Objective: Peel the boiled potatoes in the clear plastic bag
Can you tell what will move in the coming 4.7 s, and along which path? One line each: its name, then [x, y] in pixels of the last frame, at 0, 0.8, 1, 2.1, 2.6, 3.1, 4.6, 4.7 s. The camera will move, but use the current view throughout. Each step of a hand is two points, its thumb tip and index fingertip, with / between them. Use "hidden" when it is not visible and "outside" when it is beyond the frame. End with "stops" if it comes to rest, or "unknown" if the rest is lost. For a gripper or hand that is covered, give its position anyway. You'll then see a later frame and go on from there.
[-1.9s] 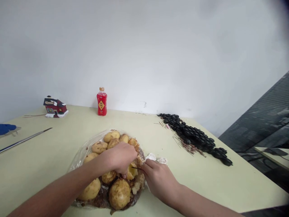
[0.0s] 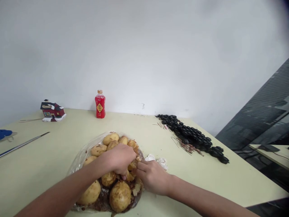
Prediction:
right hand: [138, 175]/[137, 177] [139, 177]/[135, 178] [135, 173]/[134, 175] [139, 177]/[136, 178] [140, 180]/[137, 182] [137, 179]/[136, 181] [137, 186]/[136, 185] [142, 189]/[139, 188]

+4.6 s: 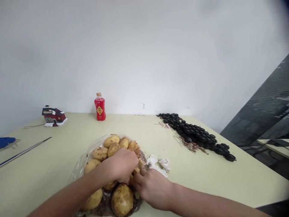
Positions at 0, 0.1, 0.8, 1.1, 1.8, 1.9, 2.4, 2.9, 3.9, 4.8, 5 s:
left hand: [127, 187]/[127, 171] [127, 188]/[127, 171] [127, 187]/[127, 171] [127, 186]/[128, 171] [126, 181]/[127, 172] [126, 180]/[127, 172] [125, 177]/[127, 172] [126, 187]/[127, 171] unknown
right hand: [139, 189]/[138, 188] [144, 192]/[141, 191] [146, 176]/[143, 177] [146, 186]/[146, 188] [142, 180]/[142, 182] [142, 186]/[143, 188] [139, 187]/[141, 188] [143, 182]/[144, 184] [141, 181]/[143, 184] [141, 179]/[142, 182] [148, 183]/[149, 188]

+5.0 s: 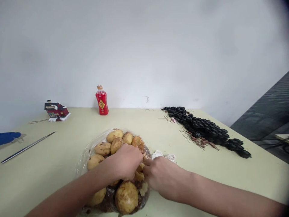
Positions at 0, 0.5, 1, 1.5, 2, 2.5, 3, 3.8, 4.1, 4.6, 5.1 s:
left hand: [130, 178]/[131, 169] [132, 178]/[131, 169] [131, 180]/[133, 167] [132, 181]/[132, 166] [131, 183]/[132, 165] stops
right hand: [153, 180]/[154, 184] [149, 177]/[151, 181] [148, 179]/[150, 182] [144, 178]/[147, 181] [142, 175]/[143, 176] [145, 179]/[147, 181] [144, 180]/[144, 181] [146, 176]/[149, 179] [142, 176]/[145, 178] [143, 174]/[147, 175] [151, 174]/[151, 175]

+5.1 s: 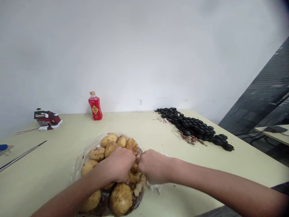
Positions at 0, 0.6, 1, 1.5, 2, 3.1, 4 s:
small dark knife: hidden [141, 170] [135, 171] [139, 172] hidden hidden [141, 172]
right hand: [145, 174]/[145, 176] [145, 166]/[141, 173] [144, 168]/[138, 175] [146, 166]/[142, 172] [141, 168]/[139, 170] [145, 170]/[143, 175] [146, 170]/[142, 175]

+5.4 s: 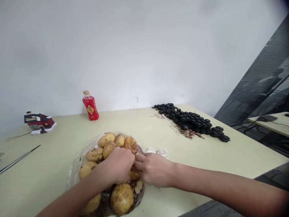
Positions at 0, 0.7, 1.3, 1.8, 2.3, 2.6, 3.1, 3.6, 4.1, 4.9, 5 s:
left hand: [127, 181]/[125, 169] [124, 179]/[126, 170] [124, 179]/[126, 170] [125, 179]/[127, 169] [126, 179]/[126, 170] [125, 179]/[127, 169] [126, 180]/[127, 169] [125, 178]/[127, 168] [125, 178]/[130, 165] stops
right hand: [139, 174]/[143, 176] [150, 180]/[147, 183] [151, 179]/[148, 180] [150, 173]/[147, 176] [142, 174]/[144, 176] [142, 168]/[137, 174] [143, 170]/[141, 174] [145, 169]/[144, 172] [144, 168]/[143, 173] [145, 170]/[146, 172] [145, 173]/[146, 175]

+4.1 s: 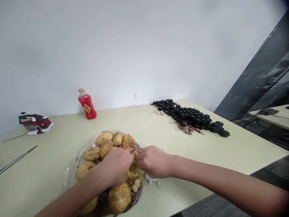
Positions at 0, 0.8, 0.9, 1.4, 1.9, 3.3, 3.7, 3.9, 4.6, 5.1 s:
right hand: [142, 166]/[141, 171] [143, 168]/[144, 170] [143, 171]/[144, 173] [143, 168]/[144, 172] [142, 167]/[139, 172] [144, 172]/[141, 173] [143, 168]/[141, 172] [145, 169]/[145, 176] [141, 168]/[140, 173] [140, 169]/[138, 173]

